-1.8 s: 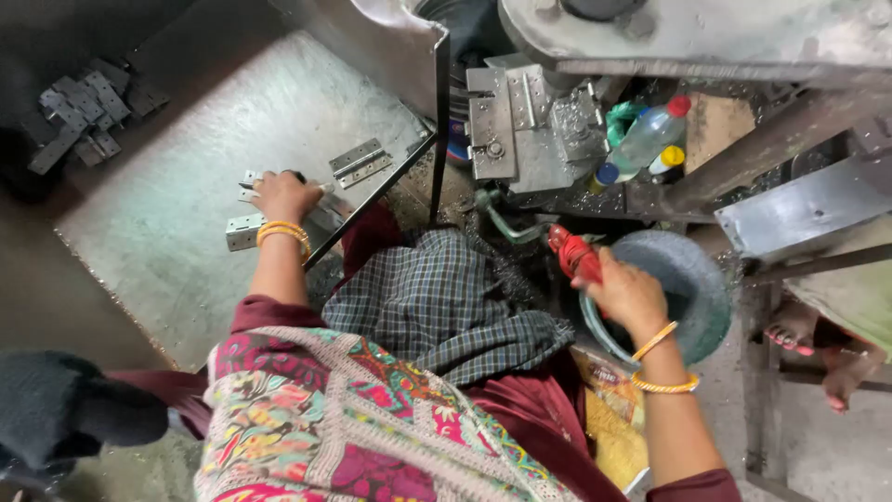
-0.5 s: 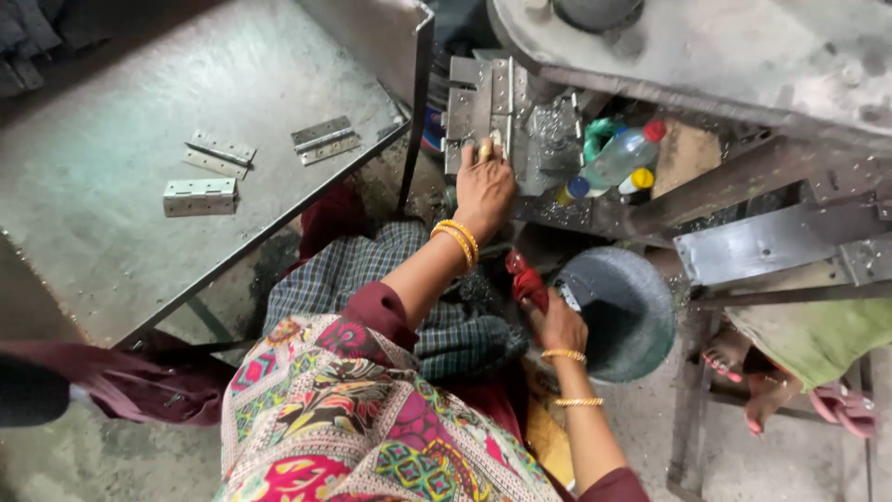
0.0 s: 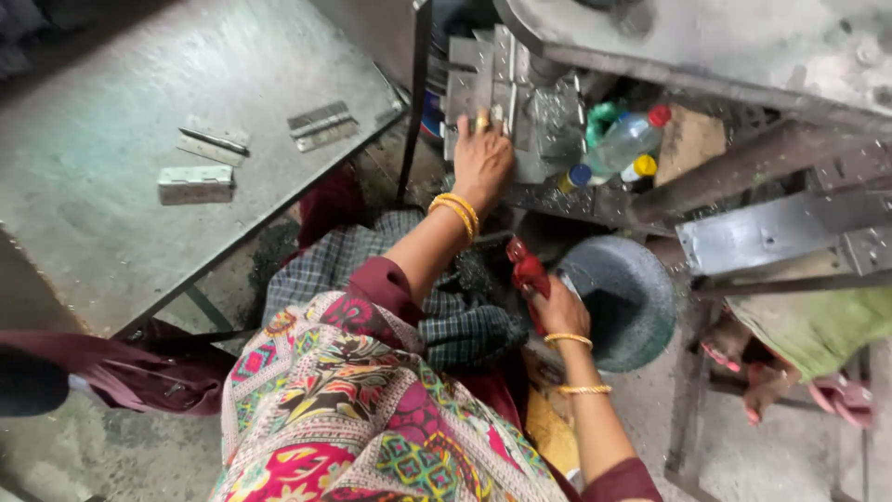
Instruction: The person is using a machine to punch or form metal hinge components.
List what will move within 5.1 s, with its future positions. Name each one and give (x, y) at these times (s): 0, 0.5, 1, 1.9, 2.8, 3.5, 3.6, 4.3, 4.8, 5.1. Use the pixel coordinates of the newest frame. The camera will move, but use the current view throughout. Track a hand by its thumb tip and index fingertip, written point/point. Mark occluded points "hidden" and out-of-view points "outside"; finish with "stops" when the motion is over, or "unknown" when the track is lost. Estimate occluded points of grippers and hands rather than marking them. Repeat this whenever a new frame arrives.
red cloth-wrapped lever handle: (528, 273) (529, 268) (531, 270) (534, 255) (541, 260) (542, 264) (532, 273) (541, 275) (549, 259) (547, 262)
steel hinge: (510, 109) (510, 91) (515, 88) (505, 162) (516, 115) (512, 106) (510, 103) (514, 87) (507, 100) (507, 100)
left hand: (504, 144)/(500, 140) (497, 124)/(495, 127) (502, 115)/(505, 104) (499, 200)/(496, 179) (510, 144)/(508, 130) (508, 138)/(504, 137) (504, 134)/(502, 132) (507, 130)/(507, 111) (326, 120)/(324, 102) (347, 145)/(330, 138)
right hand: (525, 281)/(542, 278) (533, 284)/(547, 279) (529, 284)/(544, 282) (533, 269)/(556, 265) (542, 275)/(560, 278) (543, 275)/(559, 277) (546, 283)/(555, 281) (542, 289)/(555, 287) (560, 265)/(587, 269) (556, 265)/(580, 269)

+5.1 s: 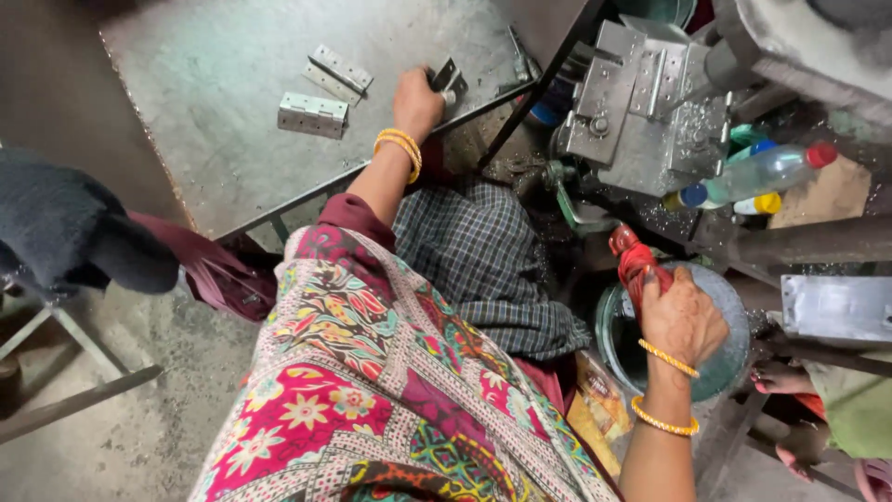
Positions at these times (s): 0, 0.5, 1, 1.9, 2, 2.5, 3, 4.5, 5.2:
red cloth-wrapped lever handle: (638, 266) (632, 256) (631, 262) (616, 274) (623, 268) (630, 262) (622, 265) (614, 251) (610, 282)
steel hinge: (656, 82) (656, 82) (656, 82) (675, 61) (661, 61) hidden hidden hidden hidden
steel hinge: (447, 81) (551, 94) (650, 144) (660, 103) (648, 99) (652, 91) (650, 83) (620, 127) (639, 129)
left hand: (453, 95)/(436, 84) (531, 91)/(526, 72) (622, 181)/(619, 168) (633, 135)/(625, 126) (630, 128)/(620, 134) (637, 112)/(624, 120) (619, 114)/(621, 108) (600, 156)/(613, 119) (624, 170)/(612, 153)
right hand: (649, 272)/(673, 282) (643, 264)/(668, 273) (629, 277)/(663, 274) (612, 290)/(628, 294) (626, 274)/(638, 281) (631, 278)/(648, 286) (631, 274)/(645, 281) (619, 261)/(633, 273) (612, 295)/(627, 296)

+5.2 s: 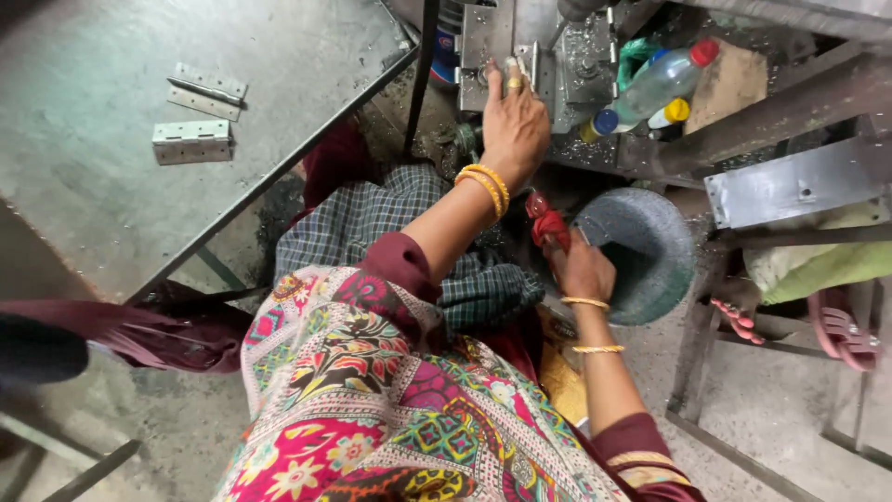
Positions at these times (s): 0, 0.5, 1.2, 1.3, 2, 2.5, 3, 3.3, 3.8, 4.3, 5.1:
red cloth-wrapped lever handle: (549, 229) (541, 232) (548, 224) (553, 213) (549, 237) (568, 220) (569, 218) (562, 216) (559, 201) (554, 200) (553, 209)
steel hinge: (530, 70) (527, 75) (524, 52) (528, 38) (542, 23) (526, 34) stops
steel hinge: (192, 141) (192, 141) (192, 141) (192, 141) (192, 141) (140, 163) (250, 103) (263, 132) (294, 126) (528, 108) (527, 68)
left hand: (533, 115)/(519, 101) (528, 115)/(520, 93) (529, 79)/(517, 86) (529, 78)/(516, 82) (548, 66)/(536, 58) (243, 103)/(173, 113) (316, 81)/(274, 50) (294, 72)/(249, 49) (279, 93)/(272, 88) (528, 140)/(527, 116) (524, 117)/(516, 119)
right hand: (553, 241)/(568, 238) (545, 249)/(560, 247) (550, 230)/(565, 232) (551, 230)/(567, 236) (548, 244)/(568, 240) (590, 214)/(616, 219) (592, 211)/(617, 221) (587, 209)/(611, 210) (575, 196)/(599, 204) (566, 197)/(590, 199) (551, 232)/(580, 224)

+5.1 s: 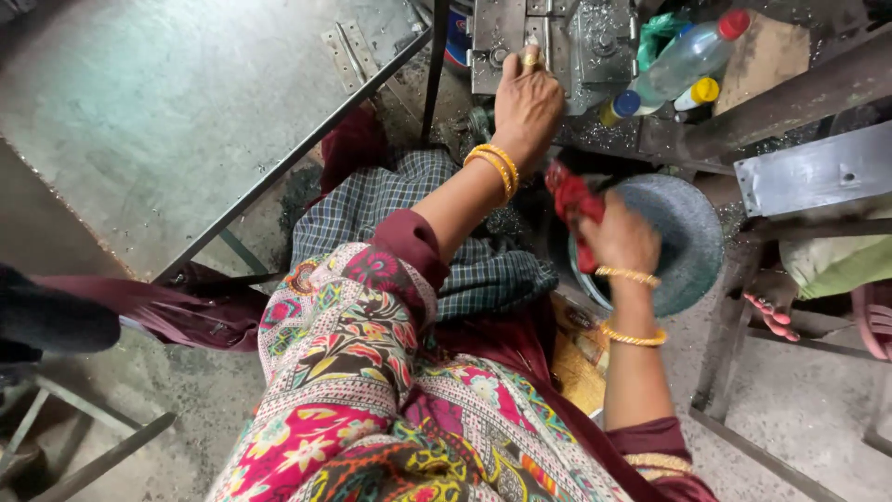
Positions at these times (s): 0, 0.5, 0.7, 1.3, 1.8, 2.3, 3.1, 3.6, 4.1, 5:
red cloth-wrapped lever handle: (573, 197) (571, 204) (566, 211) (573, 203) (577, 201) (573, 203) (569, 187) (563, 215) stops
steel hinge: (544, 45) (548, 37) (547, 36) (550, 24) (553, 23) (552, 14) (539, 73) (548, 49) (547, 36) (559, 13)
left hand: (544, 100)/(536, 103) (550, 70)/(542, 80) (543, 75)/(535, 78) (551, 44)/(542, 56) (550, 48)/(543, 47) (550, 56)/(540, 52) (532, 108)/(523, 112) (550, 82)/(539, 77) (538, 69)/(535, 58) (549, 58)/(541, 59)
right hand: (571, 220)/(601, 212) (581, 219)/(599, 218) (564, 223)/(584, 227) (573, 216)/(592, 219) (583, 215)/(604, 209) (574, 218)/(591, 224) (570, 201)/(595, 204) (557, 231)/(576, 230) (562, 227)/(580, 231) (567, 226)/(587, 227)

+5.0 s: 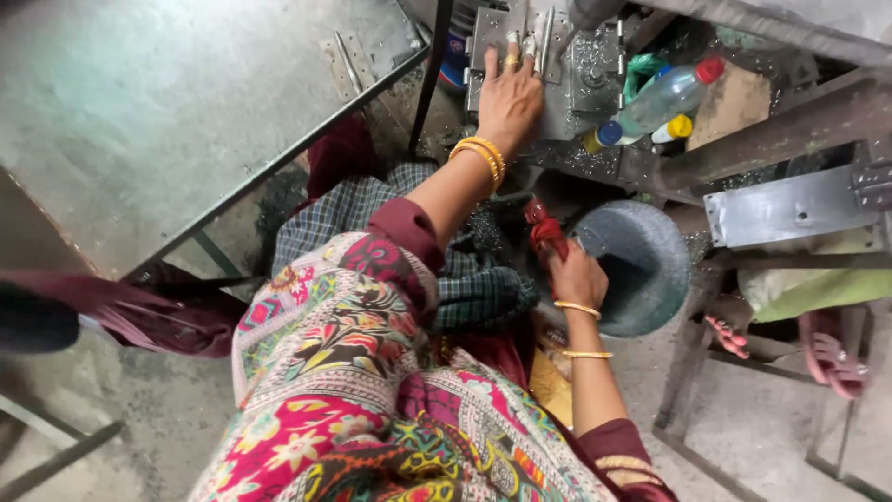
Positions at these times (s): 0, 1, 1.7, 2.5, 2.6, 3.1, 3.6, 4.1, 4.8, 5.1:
red cloth-wrapped lever handle: (546, 234) (564, 228) (563, 214) (562, 211) (558, 213) (542, 246) stops
steel hinge: (348, 63) (332, 72) (315, 85) (533, 86) (530, 76) (528, 80) (537, 87) (528, 83) (533, 69) (538, 52)
left hand: (532, 85)/(525, 85) (358, 87)/(327, 63) (312, 79)/(306, 59) (541, 115)/(528, 109) (538, 101)/(524, 92) (532, 120)/(516, 103) (541, 134)/(525, 126) (535, 133)/(516, 122) (526, 105)/(523, 91) (525, 90)/(520, 89)
right hand: (547, 246)/(565, 248) (590, 216)/(613, 220) (589, 198)/(613, 209) (562, 228)/(590, 219) (560, 232)/(591, 224) (544, 259)/(570, 254) (553, 259)/(569, 260) (543, 256)/(559, 256) (542, 255)/(557, 255) (553, 256)/(570, 246)

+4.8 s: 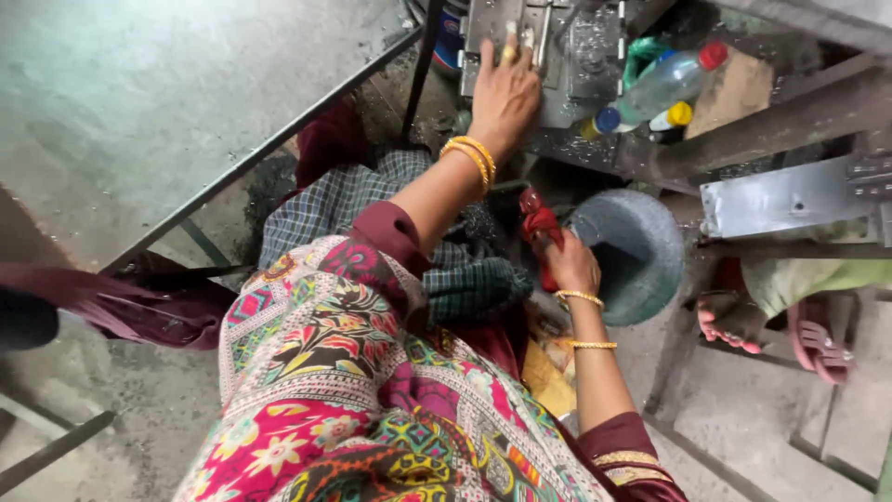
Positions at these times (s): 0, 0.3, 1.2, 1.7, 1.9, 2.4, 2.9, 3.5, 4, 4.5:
red cloth-wrapped lever handle: (539, 226) (542, 225) (528, 188) (520, 180) (536, 188) (550, 206) (549, 222) (539, 225) (540, 228) (537, 235)
steel hinge: (541, 39) (546, 22) (497, 60) (513, 52) (502, 76) (530, 71) (531, 72) (529, 52) (535, 27) (538, 22)
left hand: (531, 78)/(528, 64) (531, 63)/(525, 62) (489, 109)/(494, 77) (517, 100)/(512, 95) (502, 119)/(502, 95) (531, 110)/(522, 83) (531, 114)/(519, 101) (529, 91)/(522, 79) (530, 64)/(526, 52) (543, 60)/(533, 49)
right hand: (542, 235)/(557, 235) (553, 236)/(570, 227) (546, 199)/(559, 201) (544, 195)/(554, 197) (549, 203)/(563, 207) (552, 220)/(584, 222) (549, 232)/(569, 237) (545, 232)/(564, 235) (556, 248)/(565, 236) (551, 251)/(563, 241)

